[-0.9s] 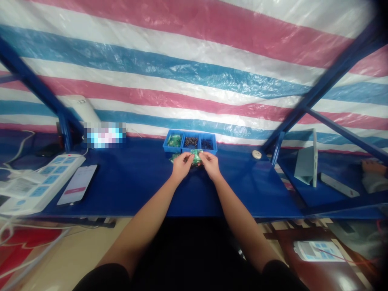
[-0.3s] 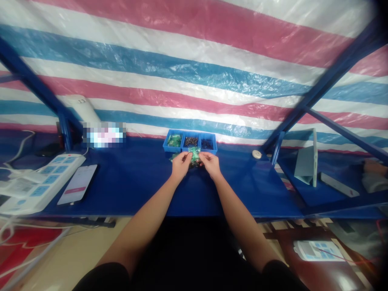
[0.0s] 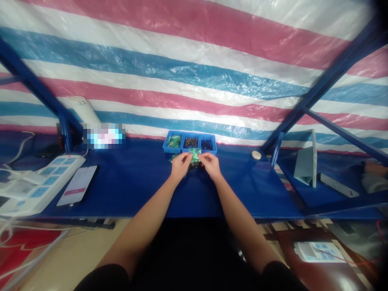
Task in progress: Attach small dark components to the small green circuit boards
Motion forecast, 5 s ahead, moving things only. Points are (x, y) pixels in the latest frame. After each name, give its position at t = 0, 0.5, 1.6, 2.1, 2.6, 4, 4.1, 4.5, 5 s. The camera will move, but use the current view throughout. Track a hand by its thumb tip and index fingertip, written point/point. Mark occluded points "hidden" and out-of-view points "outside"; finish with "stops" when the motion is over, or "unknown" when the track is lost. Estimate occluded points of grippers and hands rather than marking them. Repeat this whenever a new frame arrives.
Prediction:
left hand: (192, 156)/(192, 157) (191, 157)/(193, 153) (192, 157)/(192, 157) (192, 157)/(192, 157) (192, 157)/(192, 157) (193, 157)/(191, 150) stops

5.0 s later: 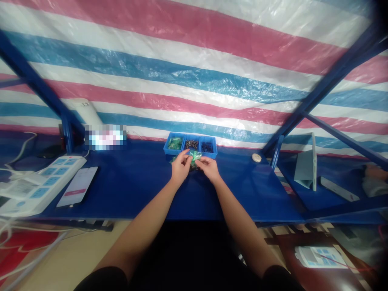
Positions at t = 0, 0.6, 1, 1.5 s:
left hand: (191, 158)/(189, 150) (194, 160)/(194, 160) (192, 158)/(192, 158) (191, 158)/(192, 157)
right hand: (196, 161)/(197, 161) (203, 157)/(205, 152) (202, 157)/(202, 157) (202, 158)/(201, 156)

